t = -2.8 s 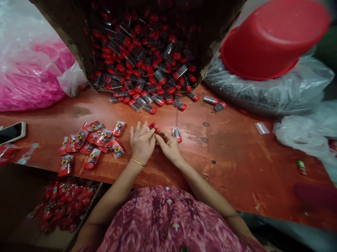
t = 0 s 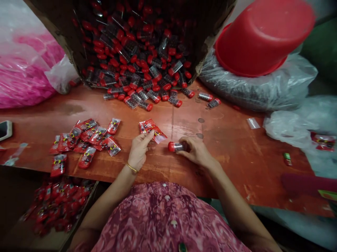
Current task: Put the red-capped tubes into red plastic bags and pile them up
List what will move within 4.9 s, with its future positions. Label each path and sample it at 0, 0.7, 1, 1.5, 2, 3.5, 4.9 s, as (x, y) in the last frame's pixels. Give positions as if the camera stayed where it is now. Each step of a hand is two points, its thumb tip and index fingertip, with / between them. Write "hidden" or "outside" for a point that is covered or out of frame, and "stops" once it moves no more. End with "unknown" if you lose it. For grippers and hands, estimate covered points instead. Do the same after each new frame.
red-capped clear tube: (177, 147) (172, 145) (171, 142) (166, 137) (162, 140) hidden hidden
left hand: (157, 131)/(155, 136) (159, 133)/(159, 135) (165, 136)/(159, 134) (161, 134)/(156, 130) (165, 133)/(162, 131) (164, 133)/(164, 137) (164, 133)/(166, 139)
right hand: (176, 151)/(178, 143) (169, 153)/(171, 142) (167, 148)/(169, 139) (164, 143)/(166, 133) (157, 146)/(159, 138) (161, 143)/(161, 143) (166, 139)/(163, 139)

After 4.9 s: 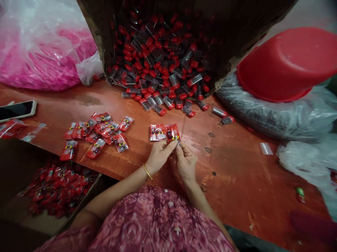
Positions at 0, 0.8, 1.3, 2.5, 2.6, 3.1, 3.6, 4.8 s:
red printed plastic bag: (173, 134) (163, 135) (132, 138) hidden hidden hidden hidden hidden
pile of filled red bags: (95, 133) (95, 133) (95, 133) (45, 145) (35, 144) hidden hidden hidden
filled red bag: (126, 123) (126, 123) (126, 123) (66, 125) stops
red printed plastic bag: hidden hidden (158, 131) (158, 131) (158, 131) (159, 131) (157, 132) (156, 125)
red-capped clear tube: hidden hidden hidden (194, 111) (194, 111) (190, 107) (180, 131) (184, 134)
left hand: (177, 139)/(177, 146) (171, 139)/(170, 140) (138, 134)/(136, 139) (83, 141)/(80, 136) (73, 147)/(70, 144) (158, 130)/(158, 125) (158, 132)/(157, 127) (157, 126)/(157, 124)
right hand: (176, 145)/(172, 145) (166, 146)/(167, 147) (168, 145)/(167, 148) (176, 143)/(170, 148) (175, 143)/(169, 148) (187, 112)/(190, 110) (179, 134)/(179, 129) (158, 128)/(157, 126)

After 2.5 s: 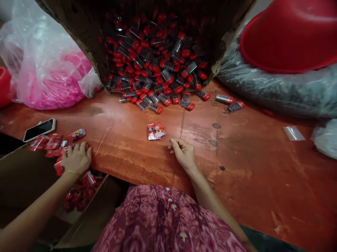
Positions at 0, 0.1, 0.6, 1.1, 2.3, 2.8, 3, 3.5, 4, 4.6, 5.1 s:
pile of filled red bags: (61, 154) (54, 154) hidden hidden hidden hidden hidden hidden hidden hidden hidden
red printed plastic bag: (156, 130) (156, 130) (156, 130) (156, 132) (151, 125) (154, 132) (152, 132) (165, 138) (157, 138) (165, 138) (167, 146)
red-capped clear tube: (187, 104) (187, 104) (185, 100) (176, 128) (179, 130) (179, 130) (180, 134) (184, 143) (186, 143) (191, 146) (179, 159)
left hand: (91, 147)/(89, 144) (82, 153)/(82, 151) (155, 130)/(156, 124) (157, 131)/(156, 126) (151, 126)/(152, 124) (156, 136)/(157, 137) (155, 133)/(155, 134) (168, 135)/(168, 138) (161, 137)/(160, 138) (164, 135)/(164, 137) (168, 140)/(168, 142)
right hand: (172, 140)/(169, 145) (171, 140)/(168, 146) (185, 106)/(188, 104) (177, 131)/(178, 125) (152, 127)/(152, 125) (160, 134)/(158, 139) (167, 128)/(168, 128) (183, 144)/(177, 142) (177, 144)/(184, 145) (195, 152)/(191, 146) (186, 157)/(178, 158)

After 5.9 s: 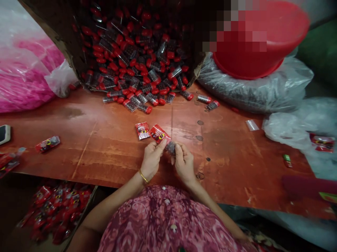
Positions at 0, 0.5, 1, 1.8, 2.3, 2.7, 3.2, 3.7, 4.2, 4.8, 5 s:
red printed plastic bag: (160, 134) (161, 133) (159, 132) (103, 133) stops
bunch of red-capped tubes: hidden hidden (135, 99) (120, 92) (132, 101) (157, 104) (178, 114) (186, 116) stops
red printed plastic bag: (143, 130) (143, 130) (143, 130) (143, 130) (143, 130) (143, 130) (143, 130) (143, 130) (136, 136) (140, 139) (140, 139)
left hand: (168, 140)/(166, 143) (170, 141)/(168, 142) (167, 137)/(165, 140) (110, 129)/(112, 126) (111, 131)/(115, 126) (115, 131)/(118, 127) (105, 141)/(108, 139) (137, 139)/(132, 134) (137, 140)/(131, 142) (140, 138)/(139, 136) (139, 136)/(139, 136)
right hand: (176, 145)/(170, 146) (172, 144)/(169, 145) (168, 140)/(166, 141) (124, 104)/(126, 98) (115, 97)/(112, 90) (148, 109)/(145, 100) (166, 125)/(163, 112) (159, 127)/(153, 124) (139, 132)/(142, 133) (172, 138)/(168, 135) (161, 142)/(158, 141)

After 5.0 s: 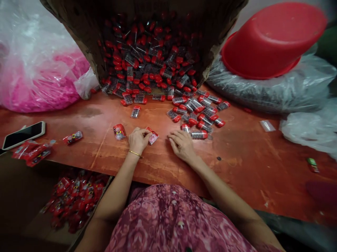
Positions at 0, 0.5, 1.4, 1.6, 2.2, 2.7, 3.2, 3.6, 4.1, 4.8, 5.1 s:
red printed plastic bag: (151, 136) (152, 130) (160, 131) (161, 132) (168, 139) (166, 134) (161, 131) (156, 132) (86, 139) stops
red-capped clear tube: (185, 130) (186, 131) (185, 130) (183, 132) (182, 148) (177, 142) (170, 142) hidden hidden hidden hidden
red printed plastic bag: hidden hidden (149, 131) (149, 131) (149, 131) (149, 131) (149, 131) (149, 131) (151, 134) (158, 131) (169, 132)
red-capped clear tube: (199, 135) (199, 135) (199, 135) (199, 135) (199, 135) (199, 135) (199, 135) (199, 135) (192, 139) stops
left hand: (150, 133)/(150, 134) (151, 131)/(148, 127) (161, 129)/(158, 134) (161, 130)/(159, 134) (168, 136)/(166, 140) (174, 138)/(169, 134) (171, 136)/(167, 136) (163, 136)/(160, 135) (141, 131)/(140, 131) (159, 135)/(159, 131) (166, 134)/(163, 132)
right hand: (171, 138)/(168, 138) (158, 130)/(156, 139) (179, 131)/(186, 130) (185, 135)/(184, 133) (185, 145)/(181, 149) (181, 141)/(176, 142) (173, 139)/(171, 139) (168, 136)/(170, 142) (189, 142)/(193, 134) (164, 139)/(164, 135) (174, 133)/(173, 143)

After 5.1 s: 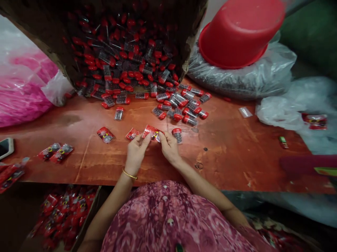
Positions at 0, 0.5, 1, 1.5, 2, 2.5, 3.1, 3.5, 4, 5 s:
red printed plastic bag: (152, 133) (150, 133) (156, 138) (153, 135) (152, 133) (148, 135) (140, 133) (139, 136) (102, 144) (77, 157)
red-capped clear tube: (177, 136) (179, 135) (177, 149) (170, 146) (163, 140) (161, 140) hidden hidden hidden hidden
red-capped clear tube: (159, 113) (159, 113) (159, 113) (159, 113) (159, 113) (159, 113) (159, 113) (159, 113) (157, 113) (166, 131)
left hand: (151, 135)/(149, 133) (152, 130)/(150, 134) (158, 135)/(156, 140) (162, 137)/(158, 137) (163, 138)/(160, 138) (158, 135)/(155, 137) (153, 134)/(153, 135) (151, 136)/(151, 137) (104, 138)/(116, 137) (140, 137)/(140, 134)
right hand: (159, 133)/(159, 142) (174, 136)/(181, 133) (177, 150)/(176, 148) (170, 146)/(169, 144) (167, 142)/(166, 139) (164, 141)/(165, 140) (156, 139)/(158, 140) (151, 139)/(154, 139) (145, 124)/(149, 121) (144, 137)/(142, 140)

